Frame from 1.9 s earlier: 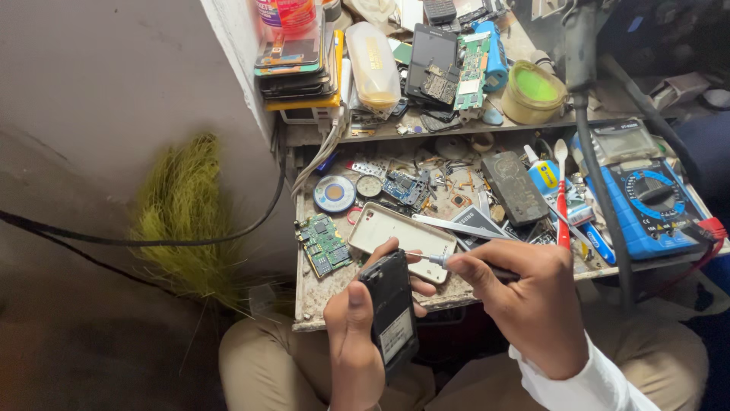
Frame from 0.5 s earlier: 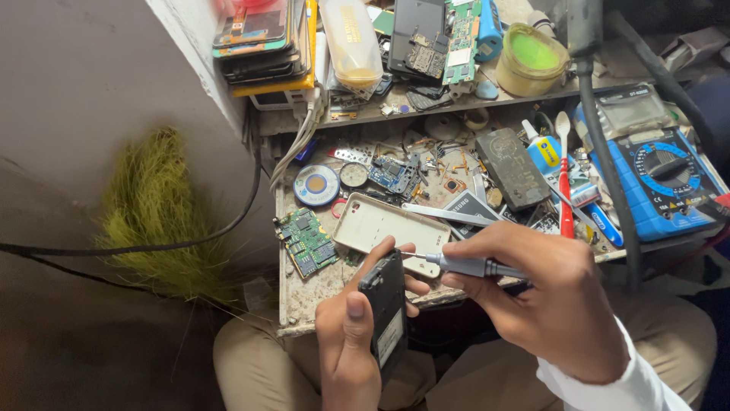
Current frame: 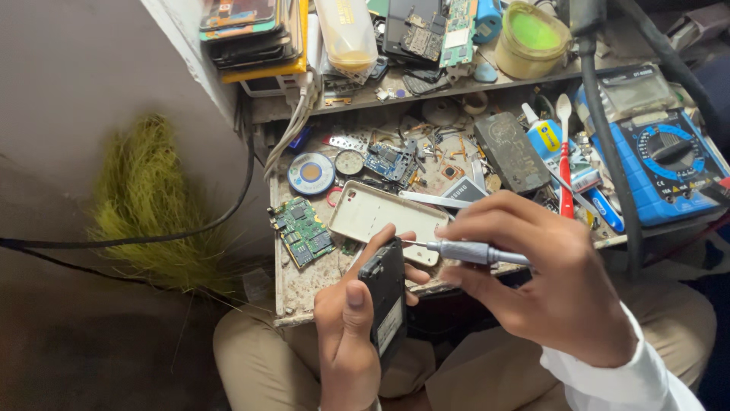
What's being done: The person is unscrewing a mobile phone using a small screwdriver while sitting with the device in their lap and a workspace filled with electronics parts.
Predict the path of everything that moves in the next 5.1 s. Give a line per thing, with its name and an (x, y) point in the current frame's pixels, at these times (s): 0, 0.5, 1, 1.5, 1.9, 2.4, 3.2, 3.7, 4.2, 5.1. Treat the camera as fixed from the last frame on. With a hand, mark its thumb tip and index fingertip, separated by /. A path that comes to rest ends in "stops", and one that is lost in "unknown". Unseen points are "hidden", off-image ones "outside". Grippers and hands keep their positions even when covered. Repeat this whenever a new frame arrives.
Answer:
black phone without back cover: (387, 295) (388, 300) (391, 293) (368, 285) (369, 286) (370, 289) (361, 296) (350, 294) (355, 297) (362, 295)
small silver and black screwdriver: (477, 252) (450, 251) (479, 253) (506, 238) (492, 245) (507, 216) (459, 236) (484, 221) (476, 238) (446, 265)
left hand: (352, 280)/(390, 230) (359, 282)/(395, 236) (356, 277)/(385, 231) (319, 279)/(359, 224) (324, 282)/(363, 228) (323, 285)/(362, 228) (304, 295)/(352, 229) (283, 292)/(338, 226) (293, 293)/(342, 228) (374, 275)/(353, 259)
right hand: (449, 271)/(450, 239) (448, 256)/(455, 242) (454, 268)/(458, 234) (476, 249)/(485, 232) (467, 259)/(473, 240) (475, 212)/(496, 190) (430, 229)/(441, 216) (459, 221)/(473, 204) (482, 249)/(472, 225) (446, 287)/(445, 263)

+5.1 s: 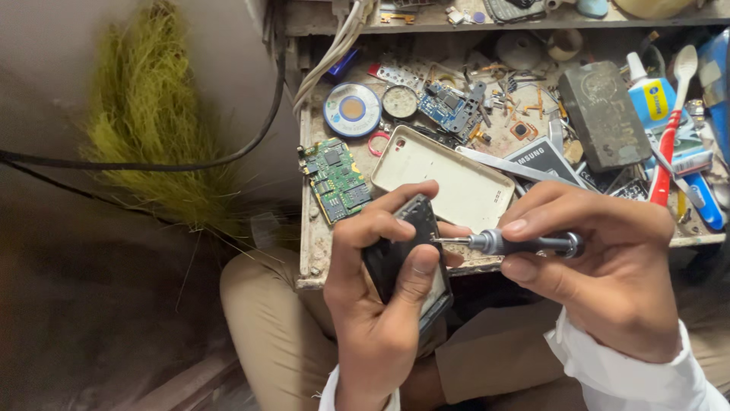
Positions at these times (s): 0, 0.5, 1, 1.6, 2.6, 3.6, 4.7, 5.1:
black phone without back cover: (413, 268) (431, 281) (425, 280) (438, 279) (442, 256) (362, 270) stops
small silver and black screwdriver: (513, 242) (503, 246) (529, 250) (551, 265) (581, 269) (543, 306) (555, 303) (545, 312)
left hand: (432, 246)/(406, 222) (427, 248)/(417, 230) (421, 248)/(413, 235) (435, 248)/(431, 232) (444, 259)/(423, 208) (247, 251)/(349, 171) (252, 245)/(368, 170) (246, 237)/(358, 173)
right hand: (508, 267)/(514, 240) (495, 270)/(504, 238) (519, 267)/(525, 232) (539, 272)/(544, 233) (566, 259)/(567, 241) (513, 309)/(525, 266) (539, 313)/(543, 273) (524, 322)/(526, 281)

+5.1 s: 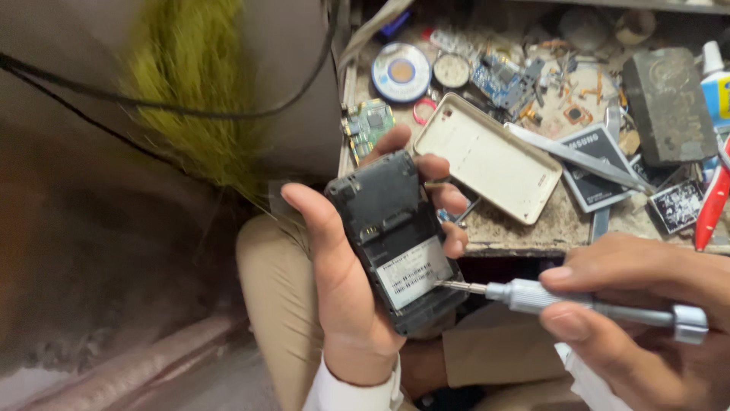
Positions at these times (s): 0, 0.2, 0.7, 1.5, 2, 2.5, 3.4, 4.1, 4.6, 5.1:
small silver and black screwdriver: (576, 305) (550, 342) (536, 384) (524, 363) (525, 366) (527, 368) (498, 345) (541, 363) (504, 352) (498, 356)
left hand: (285, 191)/(401, 143) (281, 196)/(391, 152) (280, 196)/(387, 157) (279, 198)/(389, 157) (277, 198)/(388, 155) (278, 197)/(389, 154) (275, 206)/(383, 154) (285, 224)/(381, 160) stops
right hand: (552, 313)/(559, 272) (524, 350)/(528, 311) (500, 389)/(506, 345) (485, 368)/(493, 332) (489, 371)/(494, 333) (489, 372)/(495, 332) (486, 354)/(480, 330) (528, 373)/(538, 352) (498, 360)/(505, 341) (489, 359)/(497, 341)

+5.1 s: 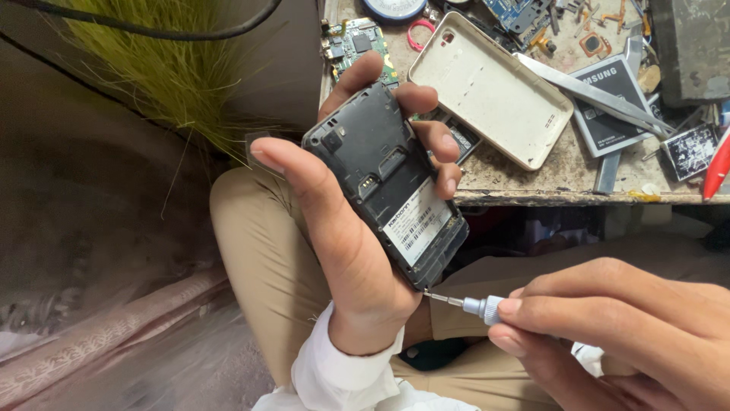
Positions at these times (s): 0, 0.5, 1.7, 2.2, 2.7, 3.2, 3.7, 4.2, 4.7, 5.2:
black phone without back cover: (386, 185) (385, 185) (386, 184) (441, 230) (452, 241) (451, 231) (454, 230) (463, 230) (453, 225) (443, 226)
small silver and black screwdriver: (504, 312) (506, 311) (564, 312) (605, 205) (588, 195) (597, 204) (595, 200) (596, 196) (600, 201) (588, 206)
left hand: (257, 162)/(377, 91) (257, 164)/(378, 91) (258, 153)/(373, 91) (459, 158)/(462, 150) (488, 175)/(492, 164) (471, 165)/(478, 154) (476, 164)/(479, 155) (481, 164)/(482, 163) (467, 163)/(476, 138) (460, 166)/(480, 133)
right hand: (492, 315)/(504, 296) (494, 317)/(506, 297) (525, 305)/(539, 279) (620, 194)/(619, 190) (594, 174)/(596, 168) (603, 190)/(613, 177) (589, 181)/(599, 169) (596, 179)/(609, 168) (604, 182)/(610, 170) (599, 183)/(593, 181)

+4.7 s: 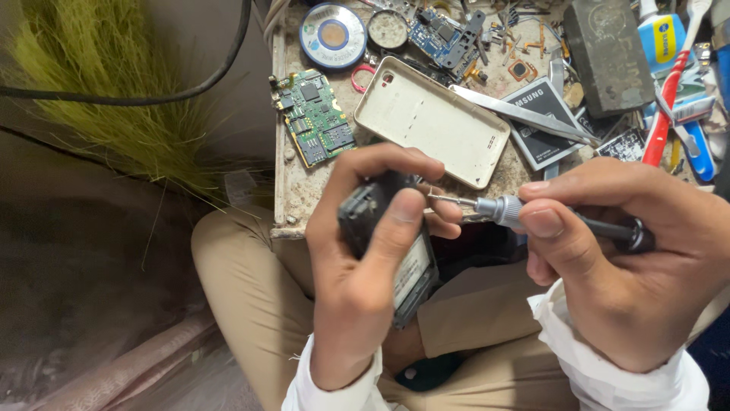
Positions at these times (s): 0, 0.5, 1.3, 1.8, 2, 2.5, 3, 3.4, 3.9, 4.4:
black phone without back cover: (405, 253) (392, 259) (403, 270) (409, 265) (413, 264) (408, 234) (410, 212) (335, 232) (301, 236) (283, 234)
small silver and black screwdriver: (536, 217) (529, 221) (522, 209) (535, 216) (538, 219) (584, 233) (597, 232) (556, 261) (528, 267) (496, 266)
left hand: (410, 195)/(417, 169) (399, 202)/(418, 166) (422, 205)/(424, 207) (425, 204)/(424, 207) (432, 206)/(427, 207) (459, 216)/(444, 214) (444, 209)/(434, 160) (179, 234)/(317, 149) (139, 285)/(281, 191) (136, 281)/(259, 204)
right hand: (535, 201)/(542, 186) (534, 200)/(532, 196) (532, 183)/(525, 187) (541, 197)/(542, 191) (541, 199)/(541, 192) (566, 224)/(567, 207) (584, 227)/(584, 211) (536, 279)/(539, 246) (499, 286)/(507, 244) (496, 284)/(500, 265)

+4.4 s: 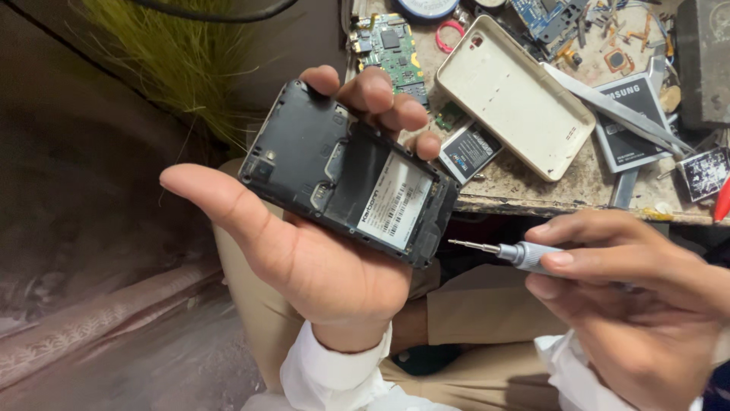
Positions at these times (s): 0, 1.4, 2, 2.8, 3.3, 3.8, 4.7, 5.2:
black phone without back cover: (349, 175) (347, 174) (349, 171) (348, 172) (340, 178) (337, 176) (335, 174) (349, 192)
small silver and black screwdriver: (545, 260) (519, 299) (517, 293) (527, 306) (532, 313) (538, 314) (531, 321) (581, 260)
left hand: (185, 192)/(339, 133) (182, 197)/(330, 121) (184, 198)/(330, 116) (182, 195)/(329, 113) (187, 213)/(347, 131) (188, 220)/(341, 136) (180, 200)/(340, 106) (185, 187)/(323, 95)
right hand: (538, 280)/(554, 258) (497, 308)/(523, 291) (504, 289)/(522, 270) (509, 293)/(532, 275) (502, 297)/(525, 272) (507, 307)/(527, 279) (499, 322)/(515, 297) (577, 264)/(601, 241)

